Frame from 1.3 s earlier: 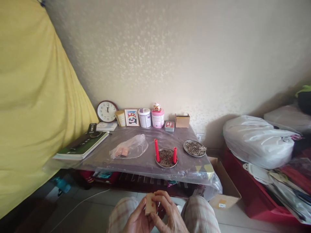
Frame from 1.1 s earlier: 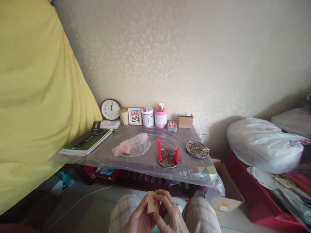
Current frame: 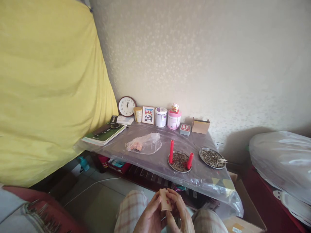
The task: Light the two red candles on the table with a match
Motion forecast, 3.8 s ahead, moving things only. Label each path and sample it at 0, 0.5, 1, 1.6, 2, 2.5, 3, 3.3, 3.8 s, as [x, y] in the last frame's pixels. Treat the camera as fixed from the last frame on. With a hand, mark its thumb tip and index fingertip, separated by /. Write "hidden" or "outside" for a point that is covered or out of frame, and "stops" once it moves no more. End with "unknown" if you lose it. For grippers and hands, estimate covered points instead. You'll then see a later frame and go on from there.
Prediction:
small brown matchbox: [166, 200] [166, 198] [167, 195] [163, 197] [165, 211] [164, 213] [163, 217] [163, 218] [162, 221]
left hand: [161, 196]/[166, 191] [162, 195]/[168, 189] [162, 194]/[170, 189] [159, 194]/[165, 190] [161, 203]/[169, 205] [161, 203]/[168, 208] [160, 206]/[167, 211] [159, 208]/[168, 210] [160, 212]/[169, 213]
right hand: [168, 210]/[167, 195] [168, 206]/[168, 192] [168, 205]/[169, 191] [164, 208]/[166, 189] [171, 197]/[171, 202] [173, 199]/[169, 202] [172, 200]/[168, 208] [172, 201]/[169, 208] [173, 205]/[173, 211]

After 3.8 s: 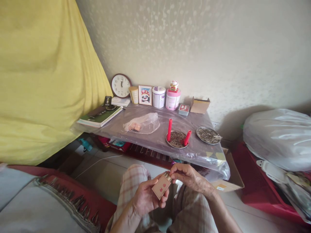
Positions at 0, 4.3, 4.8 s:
small brown matchbox: [161, 186] hidden [166, 175]

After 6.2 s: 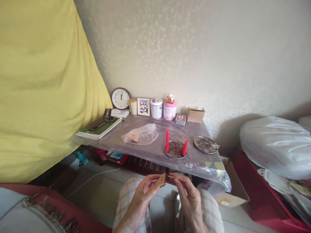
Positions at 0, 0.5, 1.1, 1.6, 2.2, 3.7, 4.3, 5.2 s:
small brown matchbox: [161, 181] [162, 180] [161, 179] [161, 177] [160, 176] [161, 170] [159, 171] [151, 172]
wooden matchstick: [171, 177] hidden hidden hidden hidden [166, 171] [174, 163] [178, 157]
left hand: [159, 185]/[162, 177] [160, 185]/[162, 176] [160, 183]/[162, 176] [158, 179]/[160, 174] [157, 178]/[158, 172] [158, 171]/[160, 169] [155, 171]/[158, 169] [146, 173]/[149, 172]
right hand: [176, 181]/[173, 177] [173, 184]/[169, 178] [171, 185]/[168, 178] [169, 184]/[167, 178] [170, 181]/[167, 176] [174, 175]/[170, 174] [179, 166]/[178, 166] [184, 158]/[183, 161]

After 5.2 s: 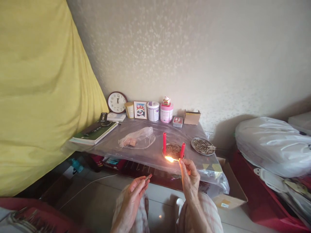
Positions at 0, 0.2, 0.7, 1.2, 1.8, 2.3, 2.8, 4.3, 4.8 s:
small brown matchbox: [148, 177] [148, 178] [148, 181] [148, 182] stops
wooden matchstick: [175, 160] [175, 157] [175, 151] [172, 144] [169, 136] [169, 134] [168, 133] [184, 135] [189, 144]
left hand: [143, 179]/[146, 177] [143, 179]/[146, 178] [142, 181]/[146, 178] [140, 182]/[145, 178] stops
right hand: [181, 161]/[180, 164] [180, 159]/[180, 161] [180, 152]/[179, 153] [176, 145]/[177, 147] [173, 138]/[174, 140] [172, 135]/[173, 138] [171, 135]/[171, 138] [188, 138]/[189, 140] [194, 146]/[193, 149]

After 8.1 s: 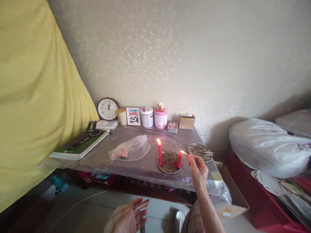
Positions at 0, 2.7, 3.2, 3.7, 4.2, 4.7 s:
small brown matchbox: [141, 205] hidden hidden hidden [150, 211] [149, 215]
right hand: [190, 155]/[189, 158] [208, 148]/[208, 150] [216, 147]/[213, 150] [162, 195]/[159, 203] [162, 204]/[159, 204] [158, 210]/[155, 207]

